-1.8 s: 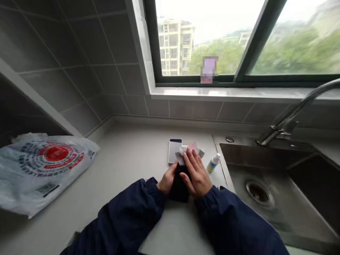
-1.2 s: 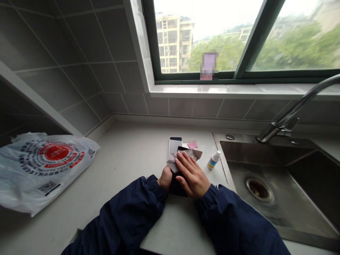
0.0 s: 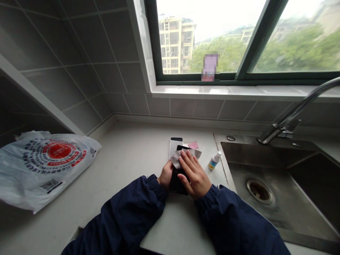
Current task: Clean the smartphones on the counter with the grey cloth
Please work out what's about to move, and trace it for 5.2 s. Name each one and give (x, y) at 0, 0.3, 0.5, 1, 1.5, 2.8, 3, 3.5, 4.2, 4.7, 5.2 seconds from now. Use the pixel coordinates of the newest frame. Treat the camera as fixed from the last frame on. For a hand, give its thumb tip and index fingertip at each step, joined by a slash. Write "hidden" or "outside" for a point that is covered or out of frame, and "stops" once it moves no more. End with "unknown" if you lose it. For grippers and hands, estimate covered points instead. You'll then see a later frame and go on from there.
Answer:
black smartphone: (180, 170) (181, 174) (182, 176) (176, 165) (180, 167) (181, 177) (181, 177) (178, 169) (181, 174) (182, 172) (173, 162)
grey cloth: (184, 157) (185, 159) (191, 152) (178, 166) (184, 157) (189, 154) (189, 154) (180, 162) (187, 156) (184, 158) (174, 172)
right hand: (180, 174)/(180, 156) (178, 177)/(177, 158) (181, 171)/(186, 151) (177, 182)/(171, 168) (179, 175)/(179, 156) (180, 172)/(184, 154) (182, 171)/(184, 154) (178, 179)/(173, 165) (181, 174)/(178, 157) (179, 176)/(179, 157) (172, 192)/(165, 178)

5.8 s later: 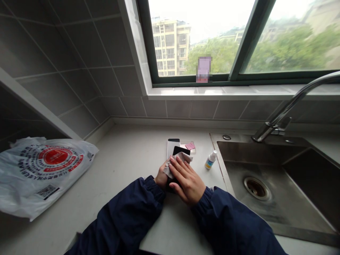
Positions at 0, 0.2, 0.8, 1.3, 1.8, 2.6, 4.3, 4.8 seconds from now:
black smartphone: (178, 170) (178, 177) (169, 161) (168, 159) (178, 174) (170, 162) (176, 165) (167, 159)
grey cloth: (177, 164) (183, 157) (169, 173) (171, 170) (184, 155) (173, 166) (173, 168) (169, 175)
left hand: (173, 157)/(182, 159) (178, 162)/(184, 157) (161, 150)/(176, 154) (160, 150)/(174, 151) (175, 155)/(187, 155) (163, 152)/(172, 149) (168, 154)/(182, 158) (157, 150)/(175, 155)
right hand: (171, 183)/(169, 164) (175, 176)/(177, 156) (166, 195)/(161, 178) (171, 183)/(168, 167) (179, 171)/(185, 152) (174, 179)/(171, 164) (169, 187)/(166, 167) (168, 192)/(161, 180)

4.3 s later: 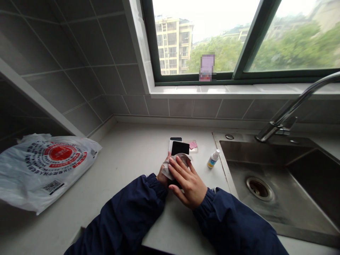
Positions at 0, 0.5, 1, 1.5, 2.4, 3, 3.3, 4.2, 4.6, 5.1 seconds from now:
black smartphone: (178, 164) (170, 158) (170, 159) (171, 160) (170, 158) (168, 158) (173, 161) (180, 166) (183, 174) (181, 177)
grey cloth: (176, 166) (172, 173) (172, 171) (175, 170) (176, 167) (176, 167) (175, 170) (184, 157) (191, 153) (186, 156)
left hand: (171, 152)/(184, 156) (160, 149)/(178, 154) (160, 149)/(178, 153) (162, 150)/(180, 155) (161, 149)/(179, 154) (160, 149)/(178, 153) (165, 151)/(184, 157) (173, 153)/(188, 151) (180, 156)/(194, 155) (180, 158)/(189, 154)
right hand: (172, 185)/(169, 165) (171, 190)/(164, 178) (171, 188)/(164, 177) (176, 181)/(168, 178) (178, 177)/(171, 175) (178, 177)/(172, 174) (174, 183)/(166, 180) (180, 171)/(182, 152) (184, 166)/(192, 148) (180, 171)/(183, 153)

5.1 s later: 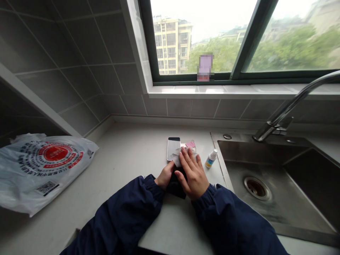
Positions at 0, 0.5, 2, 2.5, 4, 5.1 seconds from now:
black smartphone: (178, 177) (170, 159) (179, 179) (178, 171) (168, 159) (179, 181)
grey cloth: (183, 156) (170, 171) (184, 155) (187, 154) (169, 173) (186, 158)
left hand: (178, 158)/(187, 153) (162, 149)/(177, 153) (180, 160)/(195, 171) (175, 155)/(192, 165) (161, 150)/(178, 151) (179, 158)/(192, 161)
right hand: (178, 171)/(180, 152) (168, 188)/(163, 173) (185, 165)/(185, 148) (188, 162)/(187, 147) (174, 178)/(168, 175) (183, 165)/(183, 152)

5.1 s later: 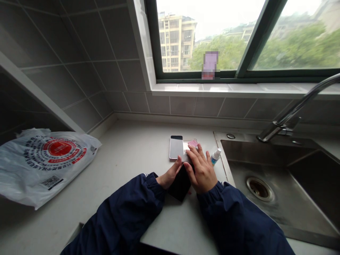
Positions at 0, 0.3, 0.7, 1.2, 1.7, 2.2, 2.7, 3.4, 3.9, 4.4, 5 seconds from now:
black smartphone: (182, 179) (182, 177) (181, 170) (178, 163) (171, 156) (168, 155) (173, 159) (170, 157) (172, 156) (175, 157) (172, 156)
grey cloth: (189, 157) (187, 152) (189, 150) (185, 152) (172, 166) (173, 165) (177, 158) (172, 165) (171, 175) (174, 175) (173, 168)
left hand: (182, 156)/(195, 159) (179, 155)/(195, 159) (175, 151)/(192, 156) (170, 146)/(185, 144) (159, 144)/(176, 143) (153, 145)/(172, 142) (162, 145)/(179, 143) (160, 144)/(177, 143) (157, 147)/(177, 146) (163, 149)/(181, 146) (161, 146)/(177, 144)
right hand: (187, 163)/(186, 151) (189, 161)/(189, 146) (192, 160)/(190, 147) (186, 165)/(187, 149) (178, 176)/(173, 163) (181, 173)/(174, 163) (179, 172)/(181, 152) (178, 175)/(173, 160) (176, 180)/(167, 177) (176, 181)/(166, 177) (179, 172)/(173, 163)

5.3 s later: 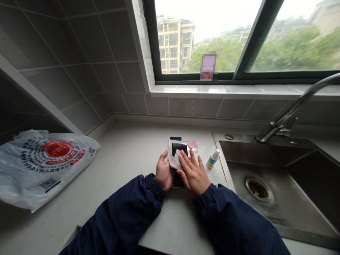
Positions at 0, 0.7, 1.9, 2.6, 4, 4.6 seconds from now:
black smartphone: (180, 166) (181, 175) (182, 170) (174, 158) (180, 174) (178, 164)
grey cloth: (176, 159) (184, 154) (179, 165) (168, 178) (185, 156) (174, 168)
left hand: (169, 151)/(184, 148) (180, 155)/(189, 150) (175, 153)/(187, 153) (159, 146)/(180, 148) (173, 151)/(190, 152) (167, 147)/(184, 148)
right hand: (180, 170)/(178, 154) (184, 165)/(187, 148) (175, 176)/(174, 158) (170, 187)/(164, 173) (185, 164)/(191, 147) (174, 177)/(174, 158)

